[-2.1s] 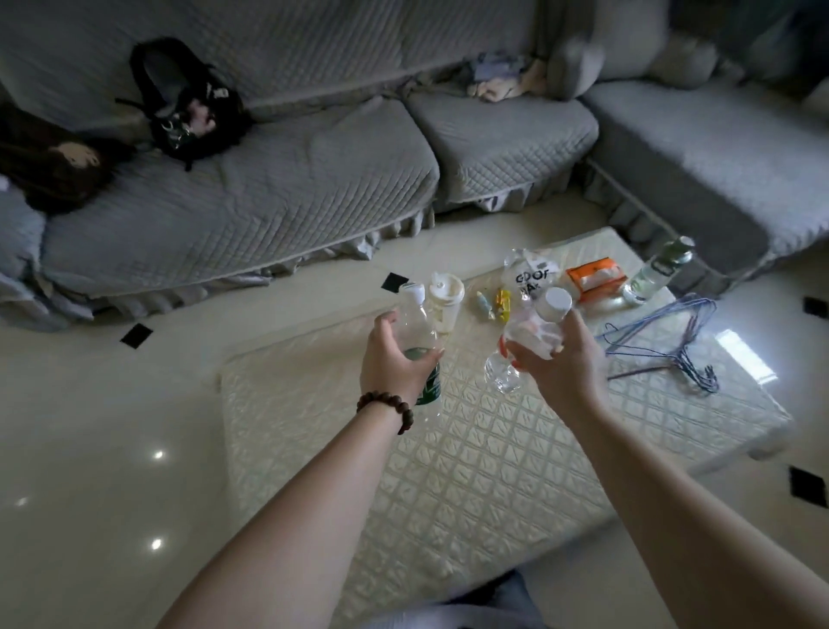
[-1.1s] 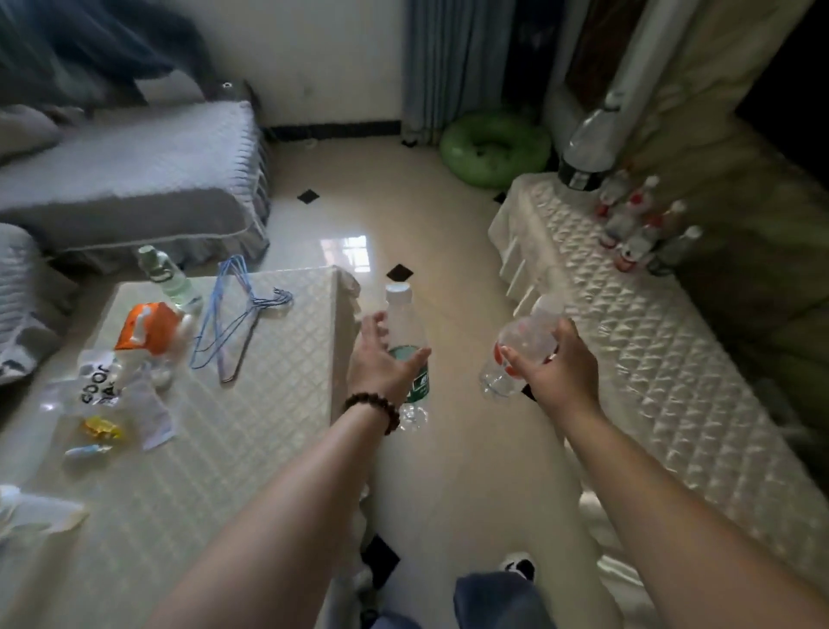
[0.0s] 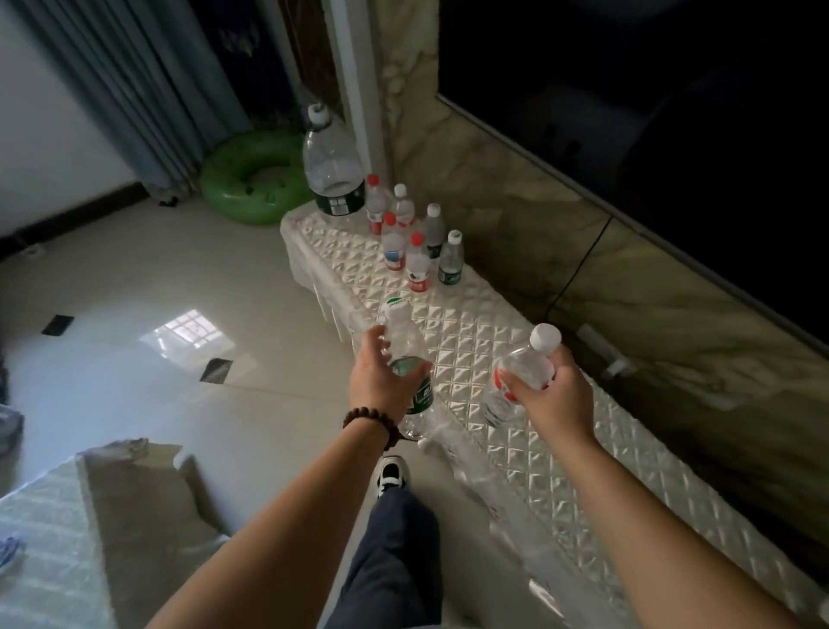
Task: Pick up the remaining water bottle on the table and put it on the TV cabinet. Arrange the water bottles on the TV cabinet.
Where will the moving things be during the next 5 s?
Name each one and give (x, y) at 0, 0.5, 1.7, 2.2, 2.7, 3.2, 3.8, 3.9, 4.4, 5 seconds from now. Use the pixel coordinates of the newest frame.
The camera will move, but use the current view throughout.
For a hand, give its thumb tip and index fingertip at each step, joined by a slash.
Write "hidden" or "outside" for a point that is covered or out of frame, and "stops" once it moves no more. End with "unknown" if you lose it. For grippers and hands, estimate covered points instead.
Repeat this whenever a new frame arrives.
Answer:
green-label water bottle with green-white cap: (408, 366) (423, 293) (460, 304) stops
red-label water bottle with white cap: (521, 374) (495, 293) stops
red-cap water bottle: (377, 208) (377, 208) (377, 208) (377, 208) (377, 208) (379, 201) (346, 207) stops
red-label water bottle with white cap: (403, 209) (403, 209) (403, 209) (403, 209) (403, 209) (398, 205) (372, 188) stops
left hand: (432, 361)/(390, 328) (435, 285)/(414, 260) (469, 289)/(446, 263) (413, 222)/(396, 201) (351, 188)/(338, 173) (378, 187)/(370, 175) (346, 189)/(340, 184) (347, 188)/(340, 183) (351, 190)/(333, 178) (401, 228)/(390, 211)
right hand: (498, 370)/(531, 346) (480, 287)/(508, 279) (477, 284)/(512, 275) (462, 231)/(479, 218) (391, 182)/(406, 172) (394, 192)/(402, 186) (369, 177)/(373, 172) (364, 177)/(368, 173) (364, 180)/(369, 165) (414, 191)/(421, 180)

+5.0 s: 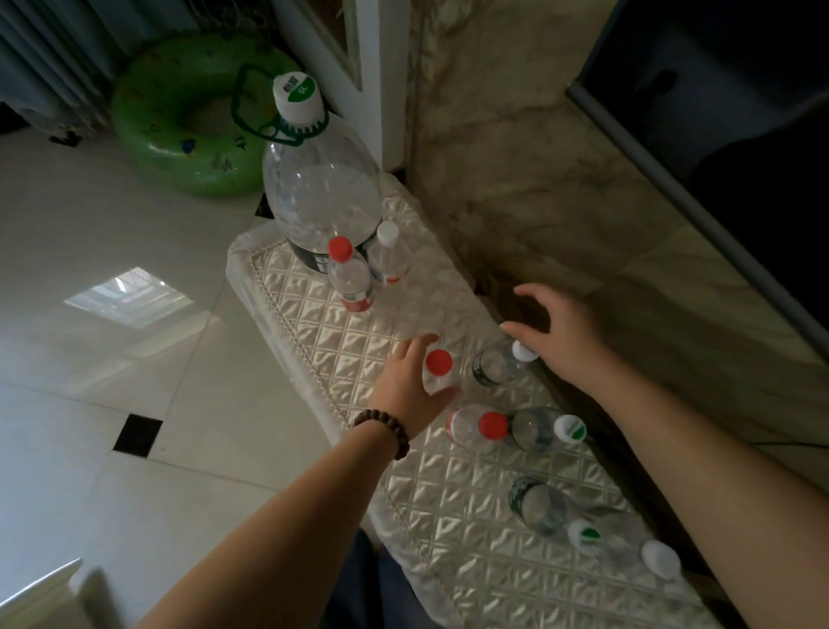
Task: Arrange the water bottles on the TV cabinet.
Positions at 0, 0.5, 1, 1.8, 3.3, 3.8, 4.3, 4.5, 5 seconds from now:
red-cap water bottle with blue-red label: (437, 374) (390, 347) (367, 306) stops
green-label water bottle with green-white cap: (500, 362) (503, 360) (416, 292) (409, 288) stops
red-cap water bottle: (475, 427) (475, 427) (475, 427) (475, 427) (397, 357) (399, 340) stops
green-label water bottle with green-white cap: (543, 429) (543, 429) (543, 429) (543, 429) (450, 340) (435, 321) stops
left hand: (461, 386)/(437, 333) (413, 349)/(394, 324) (380, 307)/(362, 284) (387, 309)/(345, 271) (418, 366)/(385, 334) (416, 348)/(382, 324) (437, 398)/(393, 350) (508, 474)/(480, 397) (585, 569)/(571, 478)
right hand: (501, 324)/(513, 287) (507, 355)/(516, 337) (414, 274)/(426, 262) (409, 292)/(421, 245) (454, 335)/(469, 314) (433, 320)/(441, 297) (479, 355)/(498, 302) (556, 407)/(571, 355) (673, 562)/(697, 508)

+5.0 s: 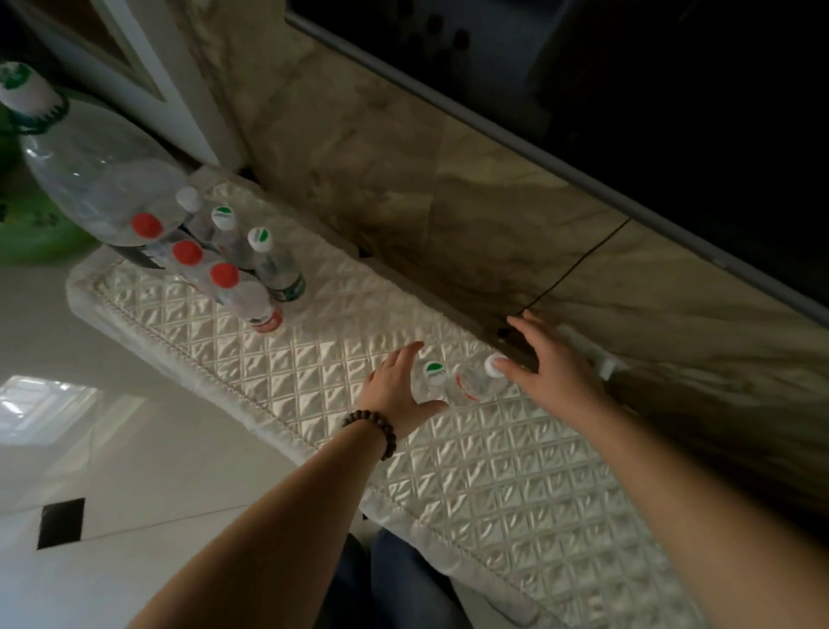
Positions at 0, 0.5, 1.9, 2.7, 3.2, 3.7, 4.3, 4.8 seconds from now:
green-label water bottle with green-white cap: (429, 381) (412, 365) (279, 323) stops
red-label water bottle with white cap: (479, 377) (479, 376) (315, 293) stops
left hand: (447, 399)/(420, 339) (432, 371)/(411, 348) (268, 290)/(233, 283) (169, 228)/(153, 213) (165, 224)/(135, 210) (199, 251)/(186, 236) (191, 248)/(164, 238) (239, 274)/(223, 262)
right hand: (493, 357)/(507, 314) (479, 378)/(496, 333) (284, 277)/(300, 251) (192, 207)/(182, 192) (184, 201)/(190, 172) (218, 227)/(213, 213) (229, 224)/(234, 195) (256, 251)/(250, 230)

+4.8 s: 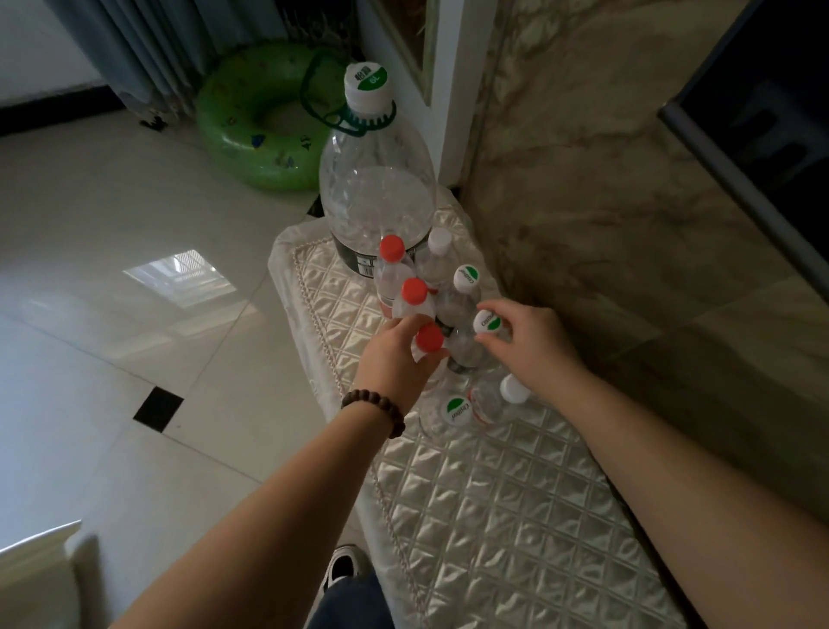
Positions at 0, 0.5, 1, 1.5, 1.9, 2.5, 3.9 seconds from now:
green-label water bottle with green-white cap: (443, 414) (443, 414) (452, 409) (448, 394) (447, 397) (441, 400) (440, 405)
red-label water bottle with white cap: (495, 396) (495, 396) (498, 396) (493, 384) (489, 386) (484, 385) (482, 381)
left hand: (443, 349)/(433, 324) (444, 383)/(426, 355) (467, 422)/(458, 390) (464, 407)/(452, 371) (472, 410)/(449, 367) (460, 407)/(448, 373) (425, 298)/(414, 285)
right hand: (474, 333)/(476, 304) (499, 370)/(513, 332) (498, 396)/(506, 371) (493, 382)/(502, 360) (487, 383)/(497, 362) (479, 380)/(488, 363) (450, 285)/(456, 264)

